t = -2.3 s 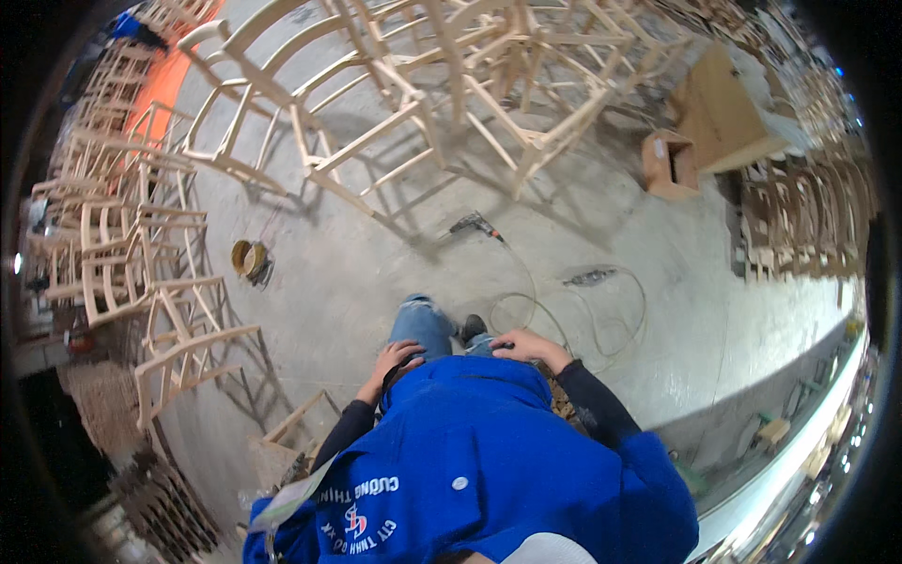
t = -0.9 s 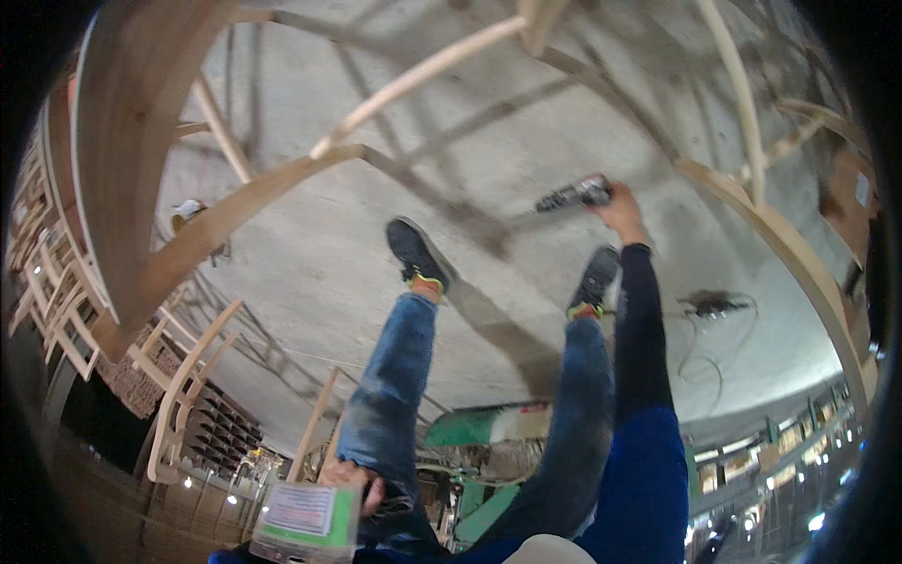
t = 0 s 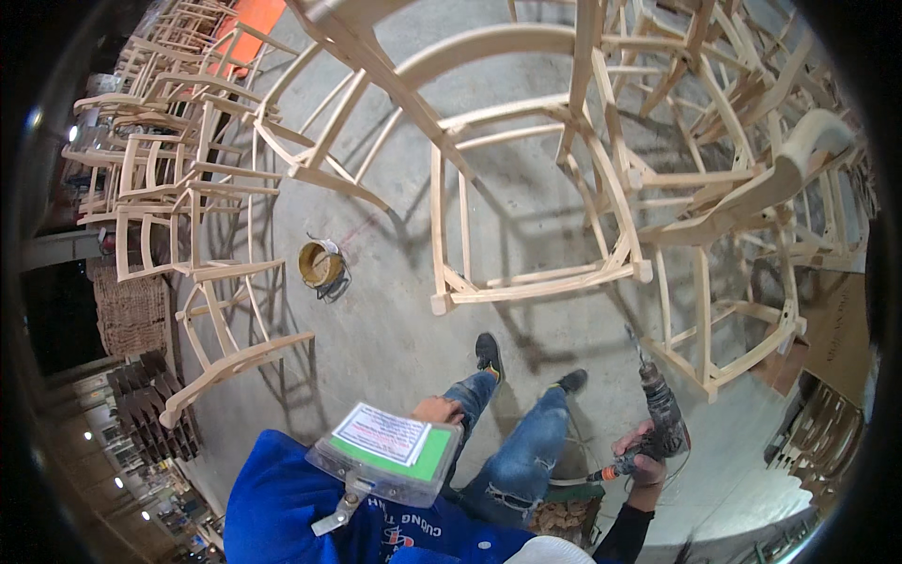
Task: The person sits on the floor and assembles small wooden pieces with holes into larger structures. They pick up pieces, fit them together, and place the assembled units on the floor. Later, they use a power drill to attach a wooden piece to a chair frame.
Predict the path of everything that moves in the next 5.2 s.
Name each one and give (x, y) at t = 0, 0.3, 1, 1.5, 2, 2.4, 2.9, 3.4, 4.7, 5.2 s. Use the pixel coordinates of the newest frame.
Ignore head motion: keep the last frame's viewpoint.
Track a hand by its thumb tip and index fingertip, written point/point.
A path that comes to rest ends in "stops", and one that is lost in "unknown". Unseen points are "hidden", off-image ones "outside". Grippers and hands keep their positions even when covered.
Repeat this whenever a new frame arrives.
pistol-grip power drill: (662, 420) (652, 323) (577, 285) (553, 275) (549, 284) (551, 279) (548, 230) (503, 232) (494, 187) (544, 192)
left hand: (461, 417)/(455, 410) (455, 316)/(453, 311) (559, 123)/(563, 110) (560, 117)/(568, 106) (555, 110)/(567, 98) (538, 110)/(560, 94) (523, 99)/(542, 86) outside (456, 9)/outside (522, 79)/(532, 78)
right hand: (639, 451)/(636, 423) (634, 346)/(626, 323) (565, 303)/(556, 299) (554, 294)/(533, 284) (549, 299)/(529, 287) (551, 293)/(532, 273) (544, 232)/(547, 221) (487, 266)/(523, 242) (501, 213)/(493, 191) (529, 193)/(533, 193)

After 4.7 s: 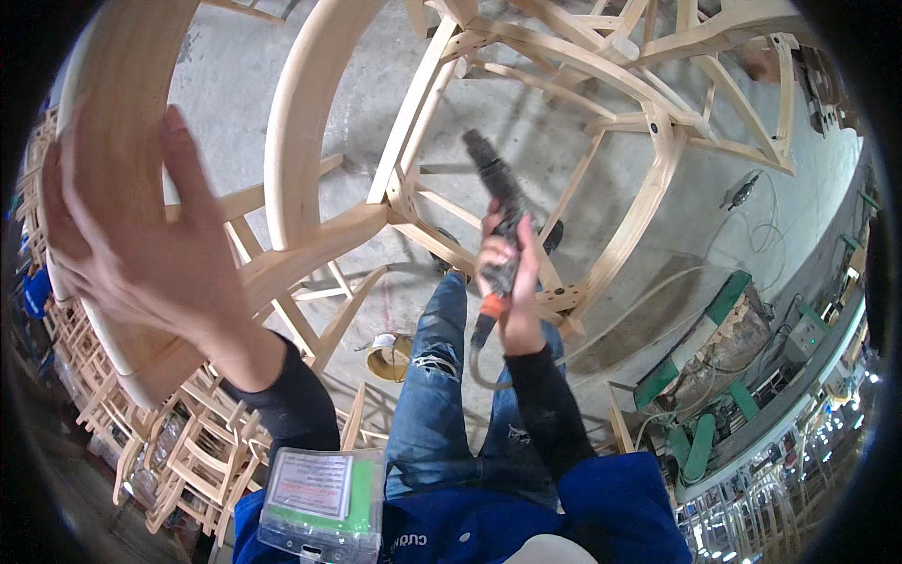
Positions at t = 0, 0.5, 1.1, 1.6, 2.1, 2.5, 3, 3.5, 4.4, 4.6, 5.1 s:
pistol-grip power drill: (505, 204) (560, 159) (473, 253) (518, 169) (521, 156) (511, 138) (511, 137) (511, 139) (510, 135) (507, 132) (513, 135)
left hand: (207, 111)/(138, 99) (406, 63)/(417, 49) (481, 236)/(446, 171) (521, 133)/(504, 114) (520, 114)/(509, 100) (510, 100)/(500, 84) (528, 171)/(502, 143) (518, 181)/(491, 144) (455, 105)/(443, 105) (405, 33)/(413, 61) (426, 34)/(440, 70)
right hand: (537, 219)/(505, 205) (543, 170)/(538, 161) (482, 334)/(503, 259) (560, 206)/(543, 168) (554, 192)/(540, 149) (547, 175)/(531, 132) (533, 170)/(529, 136) (538, 178)/(529, 140) (541, 164)/(531, 126) (540, 162)/(528, 125) (535, 167)/(530, 131)

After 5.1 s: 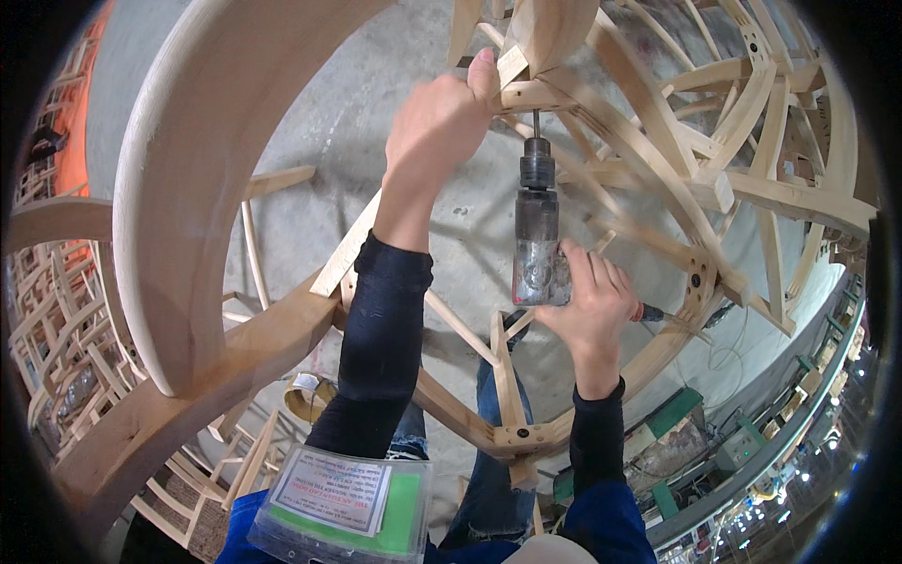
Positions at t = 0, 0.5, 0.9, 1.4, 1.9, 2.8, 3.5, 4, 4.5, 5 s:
pistol-grip power drill: (538, 240) (543, 235) (543, 234) (544, 227) (549, 219) (577, 333) (528, 329) (510, 301) (506, 289) (495, 287)
wooden chair frame: (437, 240) (446, 246) (446, 247) (449, 247) (449, 245) (426, 249) (398, 282) (386, 296) (389, 304) (387, 305)
left hand: (483, 59)/(475, 116) (487, 52)/(465, 128) (485, 54)/(465, 127) (487, 54)/(469, 125) (492, 56)/(472, 122) (462, 53)/(443, 81) (116, 437)/(89, 329) (116, 468)/(140, 413) (119, 479)/(135, 426) (123, 484)/(130, 434)
right hand: (550, 288)/(564, 244) (552, 285)/(564, 239) (552, 284)/(563, 236) (555, 280)/(565, 234) (557, 273)/(567, 226) (577, 381)/(596, 335) (546, 343)/(512, 353) (536, 309)/(499, 332) (545, 282)/(511, 325) (533, 282)/(506, 323)

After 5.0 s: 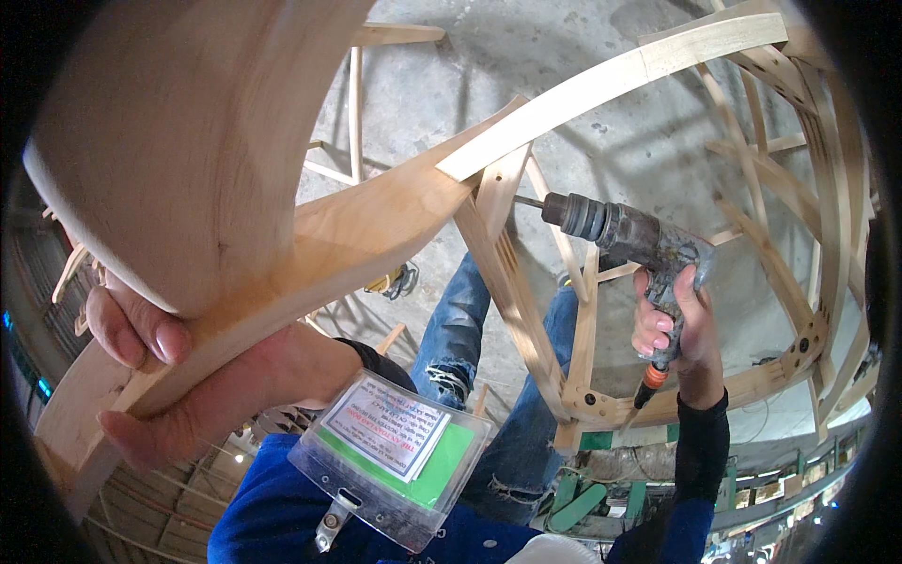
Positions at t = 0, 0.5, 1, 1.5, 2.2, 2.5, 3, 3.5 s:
pistol-grip power drill: (648, 243) (643, 243) (638, 241) (632, 240) (629, 237) (632, 239) (635, 245) (759, 371)
wooden chair frame: (507, 204) (511, 202) (521, 202) (547, 237) (550, 241) (541, 251) (552, 256) (566, 217)
left hand: (116, 435)/(131, 349) (109, 451)/(128, 355) (118, 442)/(142, 352) (100, 377)/(120, 311) (96, 367)/(129, 295) (94, 368)/(125, 299) (91, 345)/(124, 256) (106, 239)/(137, 178)
right hand: (692, 260)/(641, 287) (684, 260)/(635, 286) (676, 263)/(627, 286) (668, 260)/(620, 280) (669, 254)/(615, 274) (677, 256)/(617, 277) (674, 256)/(617, 277) (769, 391)/(733, 381)

